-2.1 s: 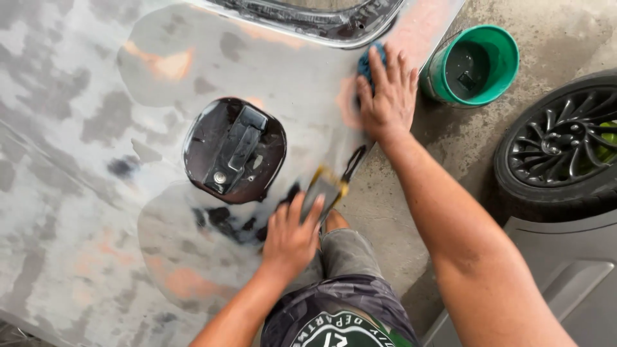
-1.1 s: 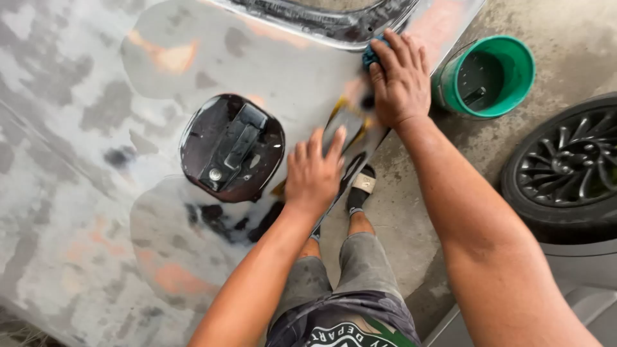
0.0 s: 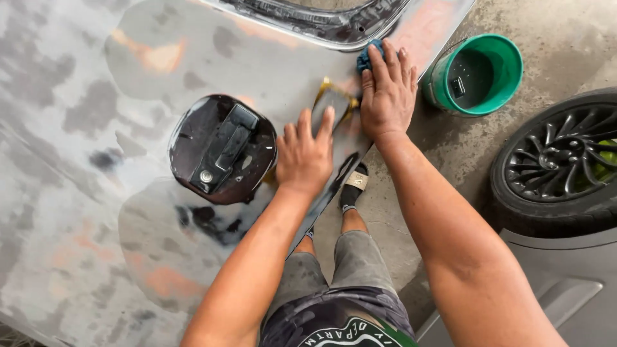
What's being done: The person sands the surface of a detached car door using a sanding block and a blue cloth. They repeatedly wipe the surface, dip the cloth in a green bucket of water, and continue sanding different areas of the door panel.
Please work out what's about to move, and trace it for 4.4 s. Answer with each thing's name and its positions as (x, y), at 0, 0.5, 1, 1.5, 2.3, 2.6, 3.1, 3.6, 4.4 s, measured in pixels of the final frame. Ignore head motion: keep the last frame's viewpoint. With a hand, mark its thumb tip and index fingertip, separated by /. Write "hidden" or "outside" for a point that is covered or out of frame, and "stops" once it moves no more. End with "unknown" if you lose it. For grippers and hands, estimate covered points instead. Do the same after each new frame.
gray sanding block with yellow sandpaper: (318, 130) (302, 181) (294, 214) (294, 218) (324, 158) (315, 189) (319, 171) (334, 139) (289, 225)
left hand: (328, 139)/(329, 109) (315, 184)/(317, 157) (305, 219)/(307, 191) (305, 227)/(308, 198) (331, 166)/(340, 140) (326, 196)/(334, 165) (327, 181)/(337, 149) (344, 144)/(355, 116) (300, 234)/(307, 205)
right hand: (363, 70)/(370, 45) (360, 75)/(363, 53) (362, 74)/(363, 55) (363, 75)/(363, 57) (366, 68)/(364, 47) (371, 67)/(367, 41) (365, 68)/(360, 43) stops

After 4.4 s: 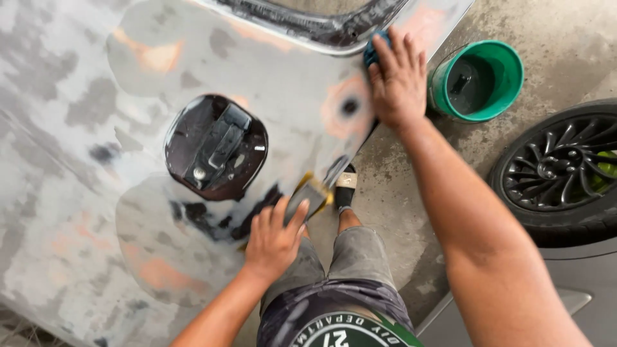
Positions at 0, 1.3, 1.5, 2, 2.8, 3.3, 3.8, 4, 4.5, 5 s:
gray sanding block with yellow sandpaper: (291, 216) (288, 225) (294, 131) (290, 209) (276, 128) (292, 186) (290, 229) (298, 147) (286, 189) (286, 231)
blue cloth: (378, 51) (361, 62) (345, 77) (345, 81) (343, 86) (346, 85) (346, 86) (346, 79) (348, 81) (342, 88)
left hand: (302, 225)/(310, 197) (300, 229)/(302, 203) (309, 136)/(305, 105) (302, 218)/(303, 190) (291, 132)/(284, 102) (305, 188)/(305, 164) (303, 228)/(305, 202) (313, 148)/(312, 118) (299, 192)/(299, 168) (297, 234)/(298, 208)
right hand: (369, 63)/(372, 34) (356, 77)/(363, 49) (340, 96)/(347, 65) (342, 98)/(341, 73) (341, 104)/(343, 77) (343, 99)/(344, 72) (346, 98)/(347, 71) (346, 97)/(346, 70) stops

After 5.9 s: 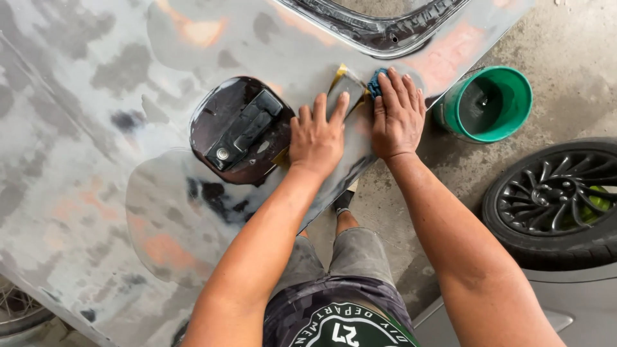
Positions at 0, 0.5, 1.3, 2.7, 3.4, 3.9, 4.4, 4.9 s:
gray sanding block with yellow sandpaper: (328, 118) (327, 146) (323, 105) (154, 286) (149, 300) (147, 299) (143, 308) (227, 232)
blue cloth: (381, 85) (381, 80) (379, 78) (215, 235) (257, 236) (213, 257) (269, 211) (314, 154)
left hand: (338, 126)/(343, 96) (338, 151)/(340, 122) (336, 117)/(337, 84) (174, 283)/(152, 267) (170, 297)/(139, 287) (168, 298)/(138, 288) (163, 302)/(133, 292) (240, 236)/(238, 216)
right hand: (377, 97)/(380, 73) (380, 97)/(382, 75) (380, 93)/(385, 69) (215, 252)/(194, 227) (269, 245)/(244, 231) (206, 285)/(204, 249) (266, 221)/(252, 194) (304, 165)/(316, 141)

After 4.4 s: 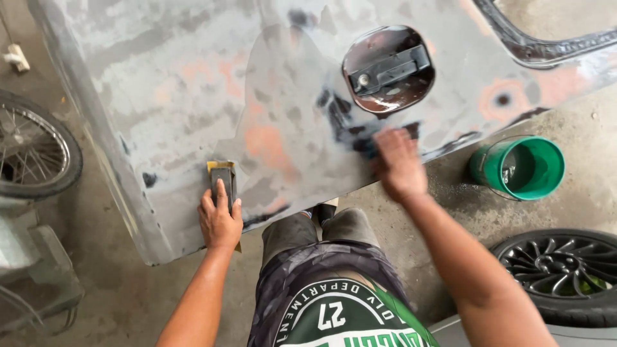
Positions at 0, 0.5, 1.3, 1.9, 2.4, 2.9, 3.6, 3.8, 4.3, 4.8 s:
gray sanding block with yellow sandpaper: (223, 200) (350, 150) (425, 114) (420, 120) (379, 145) (372, 152) (366, 175) (420, 126) (391, 163) (407, 146)
blue cloth: (386, 149) (448, 115) (472, 126) (472, 128) (472, 131) (467, 133) (459, 132) (468, 117) (504, 96) (501, 96)
left hand: (239, 204)/(222, 182) (356, 160)/(370, 138) (428, 129)/(449, 103) (424, 136)/(447, 110) (379, 159)/(400, 137) (374, 167)/(398, 142) (368, 187)/(389, 165) (422, 139)/(446, 112) (393, 176)/(415, 153) (404, 162)/(427, 137)
right hand: (378, 158)/(377, 130) (436, 119)/(452, 105) (465, 130)/(480, 119) (465, 132)/(477, 122) (463, 135)/(476, 125) (459, 137)/(472, 127) (451, 137)/(463, 126) (461, 125)/(474, 110) (499, 101)/(509, 90) (493, 102)/(504, 90)

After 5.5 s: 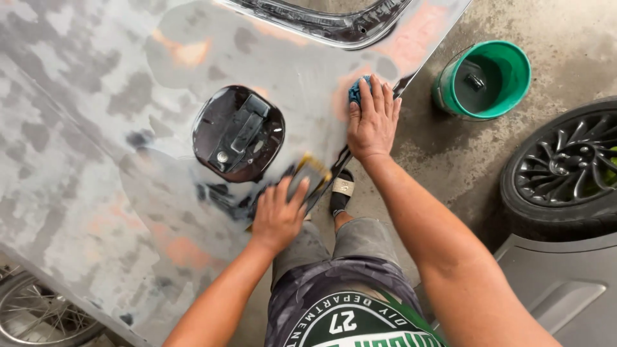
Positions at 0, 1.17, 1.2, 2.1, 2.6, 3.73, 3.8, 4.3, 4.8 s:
gray sanding block with yellow sandpaper: (292, 195) (225, 230) (226, 228) (333, 148) (402, 21) (330, 123) (330, 125) (338, 118) (331, 129)
blue cloth: (362, 92) (271, 208) (277, 200) (386, 102) (448, 12) (406, 114) (390, 125) (321, 142) (294, 145)
left hand: (303, 206)/(305, 178) (240, 238)/(228, 215) (240, 238)/(228, 214) (342, 158)/(347, 129) (411, 38)/outside (338, 139)/(343, 105) (339, 141)/(342, 105) (302, 146)/(312, 137) (277, 153)/(276, 134)
right hand: (353, 103)/(364, 80) (277, 220)/(261, 196) (282, 214)/(267, 192) (382, 117)/(385, 91) (444, 34)/(449, 2) (408, 102)/(408, 95) (395, 111)/(394, 104) (326, 140)/(330, 127) (324, 141)/(350, 117)

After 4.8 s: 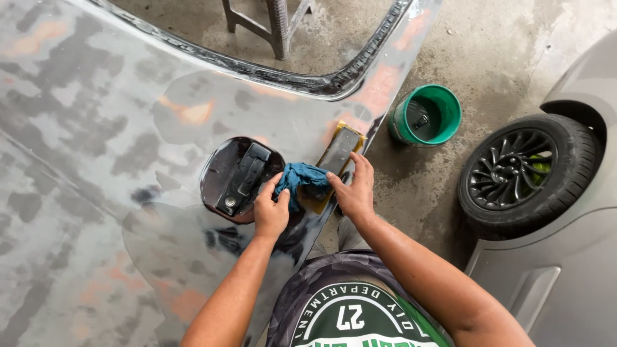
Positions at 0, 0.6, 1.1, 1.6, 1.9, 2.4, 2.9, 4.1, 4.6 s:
gray sanding block with yellow sandpaper: (334, 164) (333, 166) (336, 157) (340, 151) (388, 92) (343, 132) (370, 95) (453, 0) (475, 6)
blue cloth: (301, 181) (288, 206) (297, 197) (305, 190) (308, 188) (310, 186) (305, 188) (407, 74) (435, 35)
left hand: (287, 189)/(283, 173) (269, 221)/(267, 206) (302, 215)/(275, 187) (311, 191)/(284, 172) (311, 186)/(282, 175) (313, 193)/(285, 185) (306, 191)/(279, 184) (422, 77)/(408, 46) (448, 38)/(434, 9)
right hand: (329, 174)/(348, 152) (324, 172)/(340, 141) (332, 171)/(328, 143) (349, 161)/(321, 156) (398, 105)/(375, 98) (357, 138)/(329, 140) (382, 106)/(361, 104) (450, 17)/outside (471, 23)/outside

